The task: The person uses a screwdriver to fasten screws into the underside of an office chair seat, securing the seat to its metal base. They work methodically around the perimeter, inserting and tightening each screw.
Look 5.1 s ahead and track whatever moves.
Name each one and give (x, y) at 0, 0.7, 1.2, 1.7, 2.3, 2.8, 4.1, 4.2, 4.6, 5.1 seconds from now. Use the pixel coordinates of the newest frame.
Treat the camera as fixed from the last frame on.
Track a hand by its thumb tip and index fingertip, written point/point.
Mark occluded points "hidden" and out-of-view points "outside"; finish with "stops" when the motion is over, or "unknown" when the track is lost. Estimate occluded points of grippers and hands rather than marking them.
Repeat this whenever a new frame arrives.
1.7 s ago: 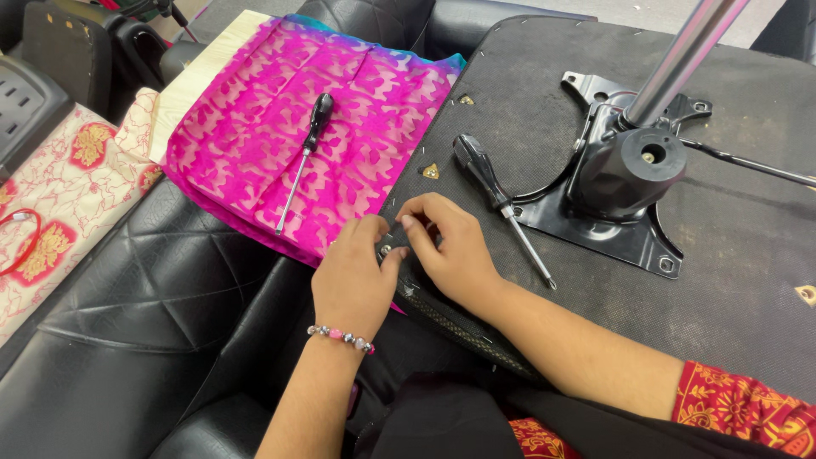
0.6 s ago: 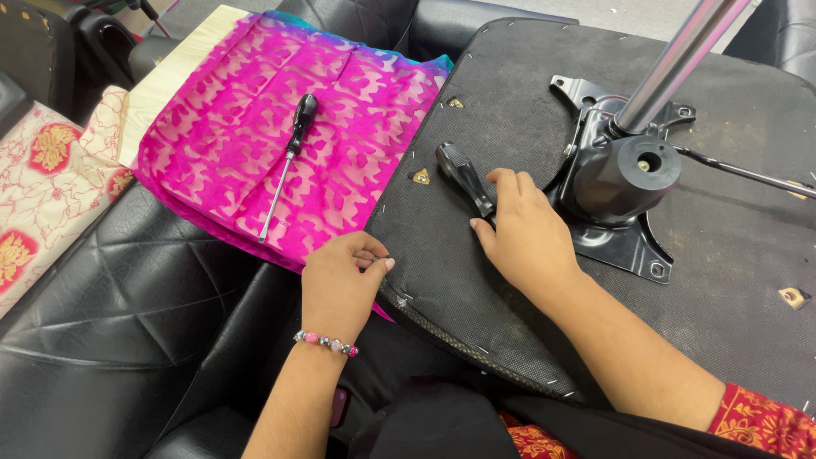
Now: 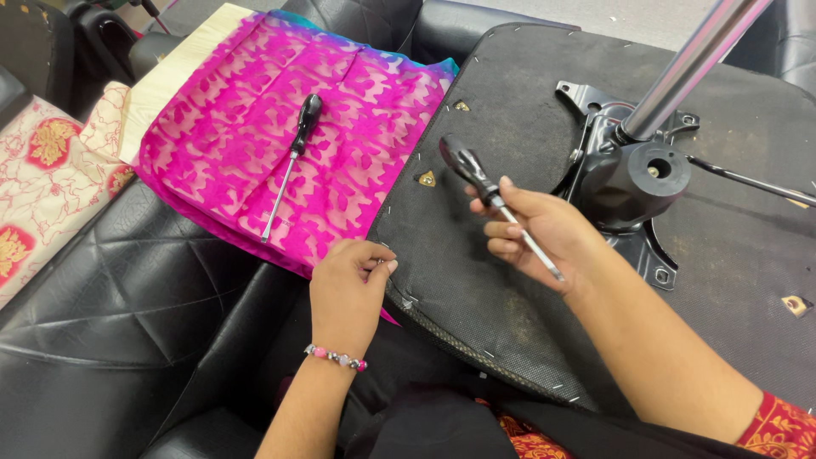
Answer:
black-handled Phillips screwdriver: (497, 204) (430, 191) (411, 191) (379, 200) (370, 197) (379, 194) (362, 200) (369, 194) (350, 200) (365, 194)
left hand: (392, 263)/(388, 259) (385, 266)/(385, 251) (384, 266)/(385, 247) (389, 266)/(383, 246) (391, 263)/(376, 243) (390, 263)/(388, 245) (390, 256)/(381, 237) (389, 254)/(382, 241) stops
right hand: (503, 179)/(472, 194) (403, 213)/(417, 174) (390, 222)/(399, 174) (370, 232)/(370, 162) (351, 223)/(359, 167) (373, 226)/(353, 205) (363, 241)/(355, 188) (354, 231)/(357, 184) (361, 230)/(363, 207) (365, 220)/(343, 207)

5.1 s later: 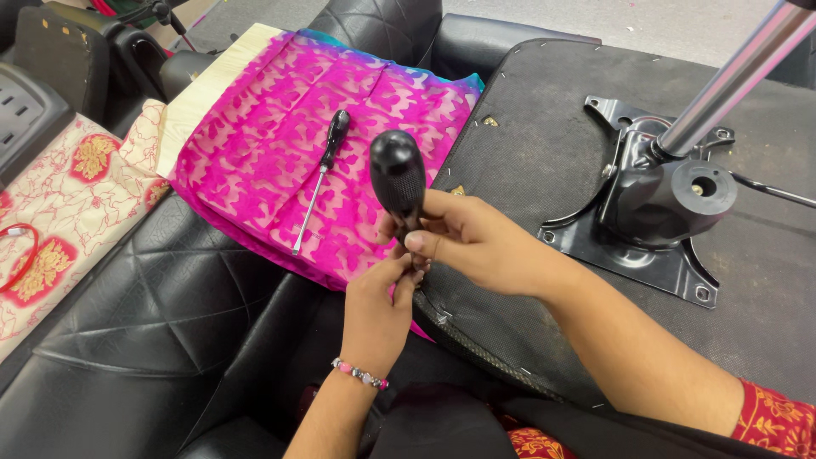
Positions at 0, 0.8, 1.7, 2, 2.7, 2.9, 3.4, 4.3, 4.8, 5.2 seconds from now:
right hand: (406, 239)/(382, 226) (392, 238)/(409, 209) (403, 232)/(386, 224) (401, 246)/(402, 199) (400, 250)/(400, 196) (409, 241)/(402, 224) (409, 235)/(407, 214) (387, 251)/(400, 231) (398, 243)/(409, 207) (404, 255)/(379, 229)

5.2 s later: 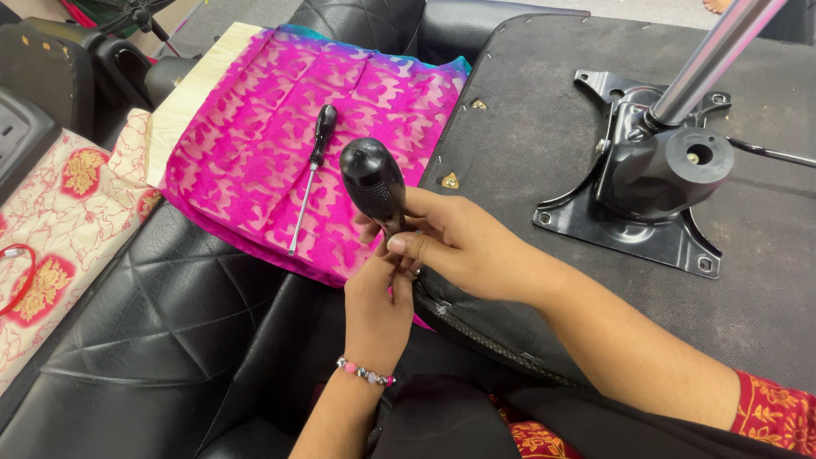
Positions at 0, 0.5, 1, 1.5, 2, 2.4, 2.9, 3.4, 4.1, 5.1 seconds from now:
black-handled Phillips screwdriver: (388, 215) (389, 207) (396, 205) (402, 211) (394, 205) (407, 204) (394, 214) (399, 218) (401, 186) (409, 220)
right hand: (392, 246)/(364, 221) (399, 235)/(379, 212) (389, 249)/(374, 193) (382, 249)/(393, 197) (401, 232)/(378, 213) (398, 242)/(400, 178) (387, 254)/(385, 204) (401, 250)/(365, 224) (400, 223)/(391, 200) (401, 248)/(374, 233)

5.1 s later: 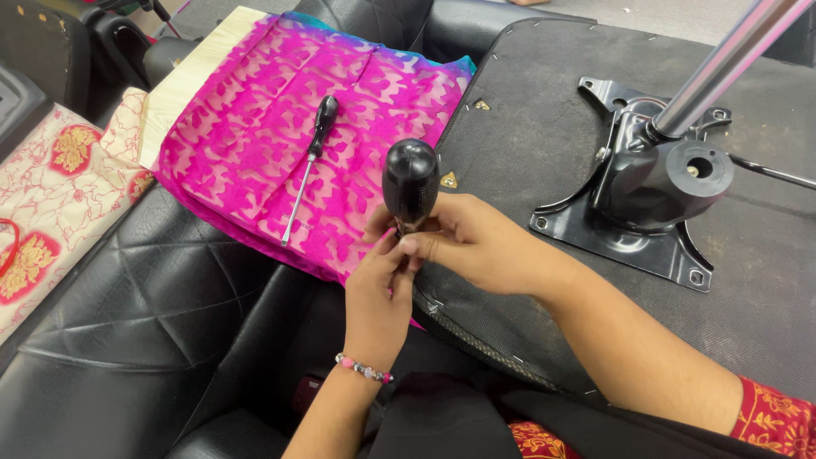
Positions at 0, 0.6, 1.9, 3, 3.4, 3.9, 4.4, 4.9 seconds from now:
black-handled Phillips screwdriver: (409, 217) (422, 203) (385, 203) (387, 210) (385, 212) (381, 215) (370, 219) (363, 212)
left hand: (407, 266)/(412, 245) (412, 268)/(401, 261) (404, 261)/(402, 245) (406, 255)/(409, 250) (405, 259)/(409, 252) (405, 270)/(415, 254) (413, 227)/(402, 214) (406, 230)/(413, 249)
right hand: (401, 244)/(374, 228) (383, 234)/(398, 221) (382, 244)/(416, 209) (384, 250)/(378, 183) (385, 240)/(367, 216) (377, 244)/(384, 220) (370, 255)/(356, 220) (329, 263)/(361, 239)

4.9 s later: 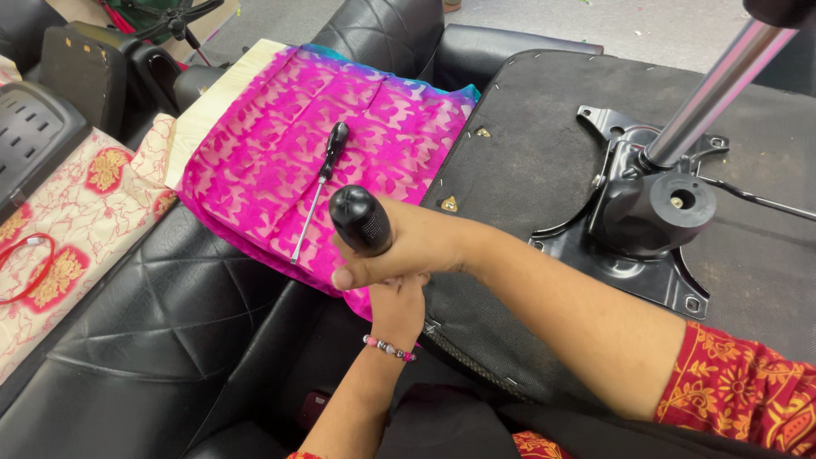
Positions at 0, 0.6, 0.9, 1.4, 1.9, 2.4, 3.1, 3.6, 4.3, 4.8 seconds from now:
black-handled Phillips screwdriver: (370, 240) (376, 245) (376, 246) (402, 264) (516, 268) (695, 255) outside outside outside outside
left hand: (413, 254)/(419, 272) (418, 245)/(419, 239) (417, 246)/(421, 244) (421, 248)/(427, 242) (476, 252)/(471, 234) (558, 235)/(547, 222) (616, 280)/(593, 220) (626, 279)/(619, 268) (767, 410)/(767, 335) (759, 395)/(758, 325)
right hand: (336, 289)/(367, 265) (328, 255)/(357, 268) (332, 241)/(349, 255) (348, 271)/(382, 279) (438, 292)/(443, 269) (533, 259)/(544, 257) (778, 212)/(760, 247) (777, 251)/(758, 267) (726, 294)/(743, 283) (749, 285)/(773, 263)

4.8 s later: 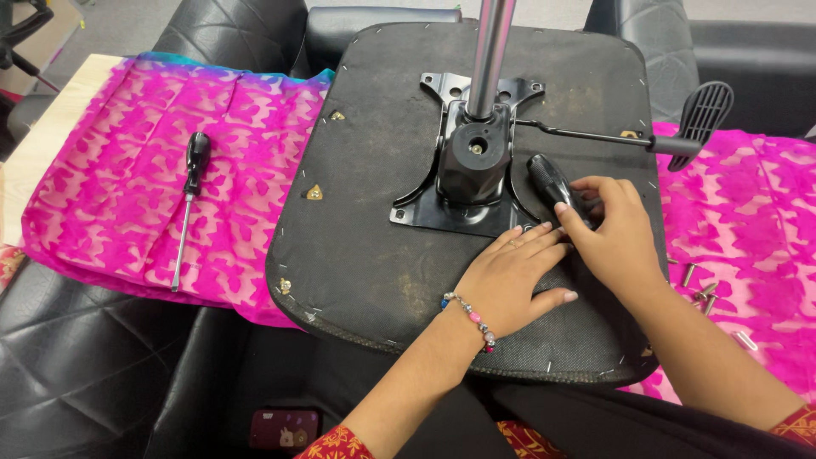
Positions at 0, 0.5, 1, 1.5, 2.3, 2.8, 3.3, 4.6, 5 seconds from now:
black-handled Phillips screwdriver: (581, 217) (584, 241) stops
small silver screw: (687, 274) (687, 274) hidden hidden (671, 265) (715, 249) (582, 257) (678, 200) (679, 196)
left hand: (573, 298)/(568, 241) (566, 290)/(563, 244) (560, 289)/(558, 250) (564, 286)/(565, 248) (562, 284)/(563, 246) (566, 268)/(559, 228) (571, 241)/(574, 219) (639, 231)/(643, 204) (650, 248)/(641, 211)
right hand: (564, 209)/(580, 188) (688, 256)/(693, 233) (666, 265)/(673, 256) (676, 265)/(682, 257) (678, 263)/(679, 257) (703, 233)/(696, 234) (571, 248)/(552, 245) (654, 215)/(670, 197) (665, 207)/(679, 194)

